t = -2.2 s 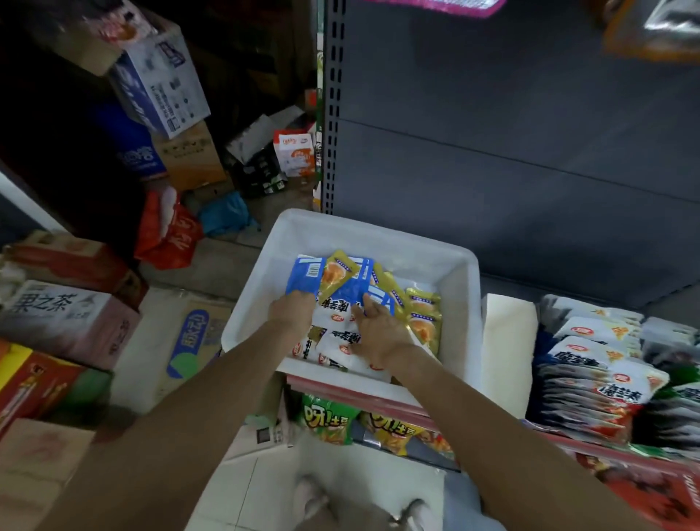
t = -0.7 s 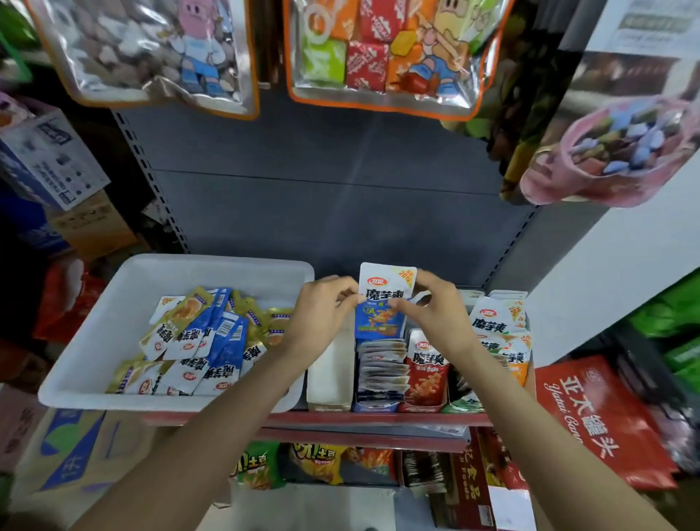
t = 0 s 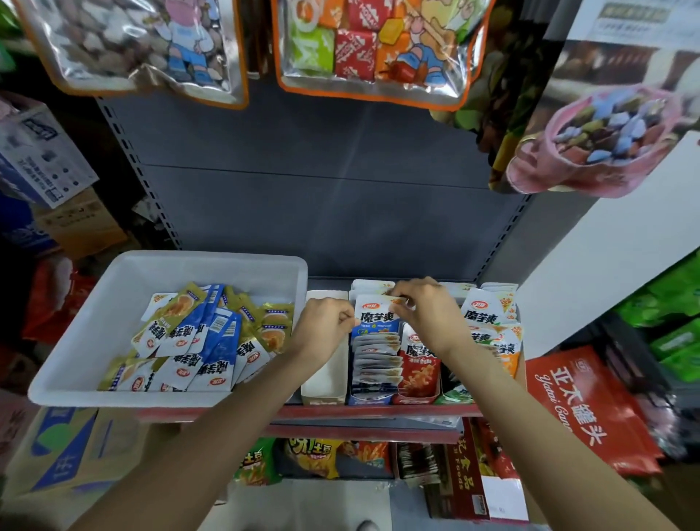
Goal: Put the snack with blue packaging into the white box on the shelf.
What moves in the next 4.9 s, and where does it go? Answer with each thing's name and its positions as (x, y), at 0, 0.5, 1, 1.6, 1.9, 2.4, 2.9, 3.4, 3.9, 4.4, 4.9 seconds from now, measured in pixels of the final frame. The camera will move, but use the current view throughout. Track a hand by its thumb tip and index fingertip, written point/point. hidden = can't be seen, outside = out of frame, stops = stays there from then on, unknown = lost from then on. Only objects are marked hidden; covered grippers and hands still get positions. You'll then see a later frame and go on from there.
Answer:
blue and white snack packet: hidden hidden (192, 332) (177, 333) (185, 322) (355, 263) (384, 292) (380, 304) hidden hidden hidden
left hand: (357, 315)/(351, 321) (276, 307)/(279, 303) (181, 363)/(179, 333) (141, 324)/(152, 308) (161, 291)/(164, 289) (331, 267)/(326, 271) (362, 295)/(360, 294) (363, 291)/(367, 296) (267, 304)/(273, 298) (189, 354)/(185, 323) (152, 331)/(185, 310)
right hand: (392, 300)/(389, 293) (292, 298)/(291, 290) (209, 351)/(201, 317) (201, 332)/(208, 298) (202, 309)/(201, 305) (354, 270)/(348, 260) (392, 280)/(391, 282) (398, 294)/(387, 298) (305, 302)/(295, 289) (213, 358)/(213, 319) (218, 342)/(219, 317)

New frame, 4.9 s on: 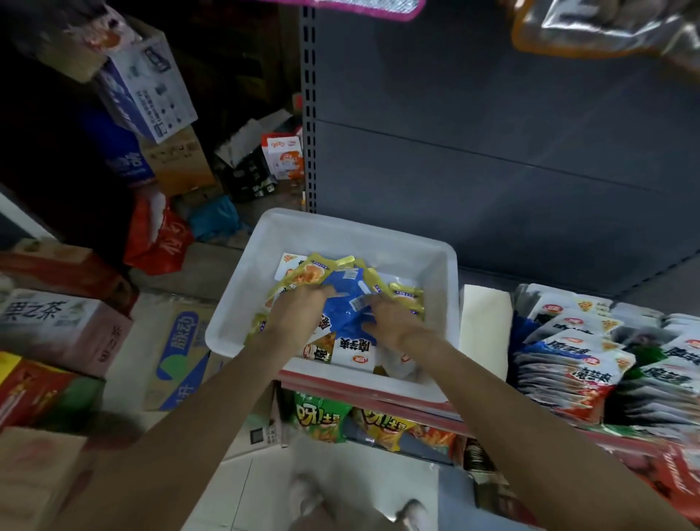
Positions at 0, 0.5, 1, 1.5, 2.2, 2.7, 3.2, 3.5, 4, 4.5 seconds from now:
blue and white snack packet: (334, 304) (447, 262) (582, 274) (557, 315) (550, 306) hidden hidden hidden hidden hidden
blue and white snack packet: hidden hidden (380, 315) (380, 315) (380, 315) (380, 315) (345, 303) (369, 282) (557, 231) (588, 265)
left hand: (310, 298)/(337, 281) (442, 242)/(435, 221) (568, 271)/(553, 270) (551, 294)/(555, 295) (530, 309)/(535, 304) (361, 315)/(352, 302) (314, 323)/(312, 323) (330, 290)/(351, 277) (500, 248)/(498, 241) (532, 278)/(526, 282)
right hand: (365, 320)/(361, 292) (468, 272)/(478, 286) (598, 288)/(600, 305) (599, 299)/(585, 297) (579, 307)/(565, 300) (403, 321)/(394, 313) (364, 346)/(359, 299) (386, 293)/(377, 280) (551, 248)/(551, 244) (584, 273)/(580, 273)

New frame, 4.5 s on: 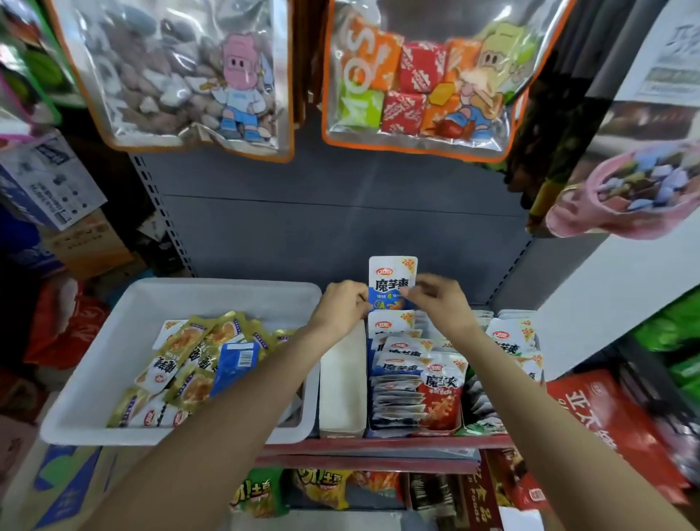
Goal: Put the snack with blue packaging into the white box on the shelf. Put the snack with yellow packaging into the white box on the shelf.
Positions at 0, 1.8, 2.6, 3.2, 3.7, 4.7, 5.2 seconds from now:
blue and white snack packet: (392, 284) (390, 306) stops
blue and white snack packet: (234, 369) (229, 383) (285, 294) (392, 317) (400, 334) (397, 332) (393, 338)
left hand: (367, 302)/(365, 307) (200, 379)/(217, 360) (260, 300)/(265, 297) (378, 315)/(377, 308) (384, 323)/(388, 319) (373, 330)/(370, 324) (207, 370)/(204, 369)
right hand: (401, 290)/(401, 291) (251, 407)/(232, 361) (303, 278)/(293, 281) (411, 305)/(407, 307) (422, 329)/(414, 332) (416, 314)/(409, 309) (255, 366)/(246, 352)

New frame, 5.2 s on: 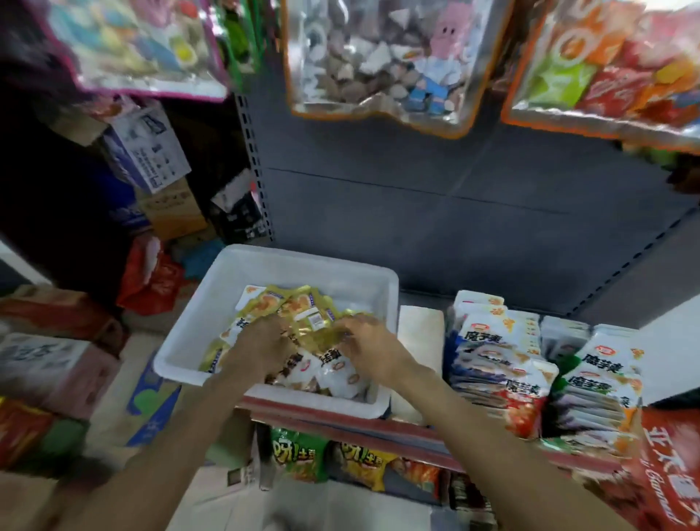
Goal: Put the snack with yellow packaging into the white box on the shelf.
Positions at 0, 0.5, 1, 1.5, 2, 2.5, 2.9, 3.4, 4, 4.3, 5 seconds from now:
yellow and white snack packet: hidden (291, 336) (297, 312) (393, 280) (424, 311) (417, 328) stops
yellow and white snack packet: hidden hidden hidden hidden hidden hidden (301, 326) (300, 330) (323, 291) (352, 280) (423, 293)
left hand: (295, 336)/(289, 335) (254, 372)/(257, 323) (274, 323)/(271, 314) (354, 306)/(350, 295) (399, 341)/(404, 301) (385, 326)/(383, 292) (302, 336)/(297, 300) (288, 356)/(283, 305) (303, 305)/(293, 304) (331, 273)/(322, 264) (400, 268)/(404, 265)
right hand: (341, 340)/(332, 325) (305, 373)/(303, 325) (316, 328)/(313, 320) (413, 258)/(417, 262) (428, 288)/(422, 292) (416, 293)/(406, 287) (321, 332)/(322, 300) (308, 302)/(318, 300) (356, 291)/(353, 292) (377, 294)/(398, 252) (439, 273)/(435, 269)

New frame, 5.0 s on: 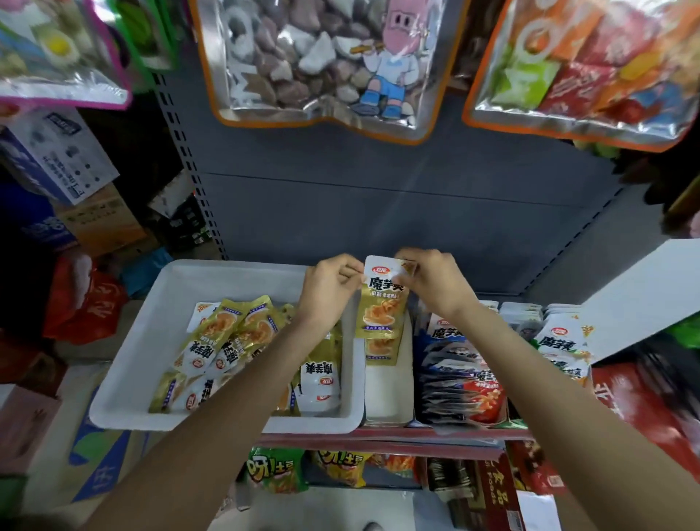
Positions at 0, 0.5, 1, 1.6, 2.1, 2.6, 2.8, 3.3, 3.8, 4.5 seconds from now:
yellow and white snack packet: (384, 297) (389, 315) (381, 343) (381, 343) (381, 343) (381, 343) (381, 343) hidden hidden hidden
yellow and white snack packet: hidden hidden hidden (264, 346) (304, 324) (381, 282) (404, 308) (387, 343) (375, 346) (375, 346)
yellow and white snack packet: hidden hidden hidden hidden hidden (317, 379) (317, 379) (317, 379) (317, 379) (294, 349)
left hand: (359, 274)/(362, 270) (365, 339)/(358, 291) (350, 316)/(344, 293) (258, 381)/(248, 329) (275, 310)/(269, 306) (341, 302)/(340, 298) (351, 307)/(348, 289) (360, 321)/(358, 301) (257, 335)/(261, 324) (261, 334)/(259, 310)
right hand: (398, 275)/(393, 271) (407, 293)/(402, 295) (375, 290)/(367, 284) (288, 381)/(298, 329) (306, 322)/(294, 308) (400, 255)/(402, 258) (408, 275)/(412, 279) (388, 305)/(377, 300) (293, 322)/(288, 303) (279, 332)/(271, 330)

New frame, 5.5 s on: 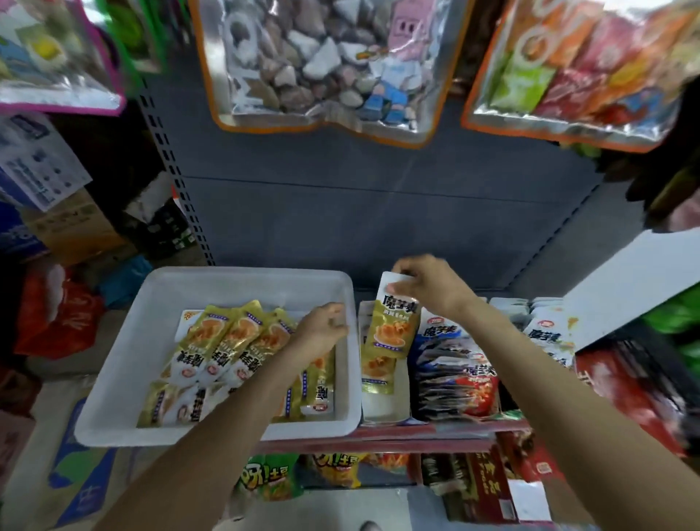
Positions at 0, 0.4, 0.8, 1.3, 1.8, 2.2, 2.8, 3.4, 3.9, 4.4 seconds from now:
yellow and white snack packet: (394, 314) (379, 354) (375, 358) (375, 358) (375, 358) (375, 358) (375, 358) (375, 358) hidden hidden
yellow and white snack packet: (235, 342) (235, 342) (235, 342) (235, 342) (235, 342) (230, 315) (331, 301) (383, 319) (377, 359) (377, 359)
left hand: (347, 325)/(342, 301) (348, 328)/(344, 304) (281, 331)/(285, 321) (208, 376)/(192, 345) (204, 368)/(187, 347) (204, 349)/(187, 303) (307, 306)/(302, 296) (364, 311)/(363, 310) (326, 309)/(325, 301) (229, 366)/(219, 331)
right hand: (386, 285)/(395, 288) (378, 311)/(367, 308) (318, 317)/(311, 302) (246, 378)/(246, 337) (255, 379)/(253, 345) (261, 343)/(264, 331) (352, 318)/(351, 317) (405, 290)/(398, 292) (359, 302)/(349, 294) (258, 377)/(252, 324)

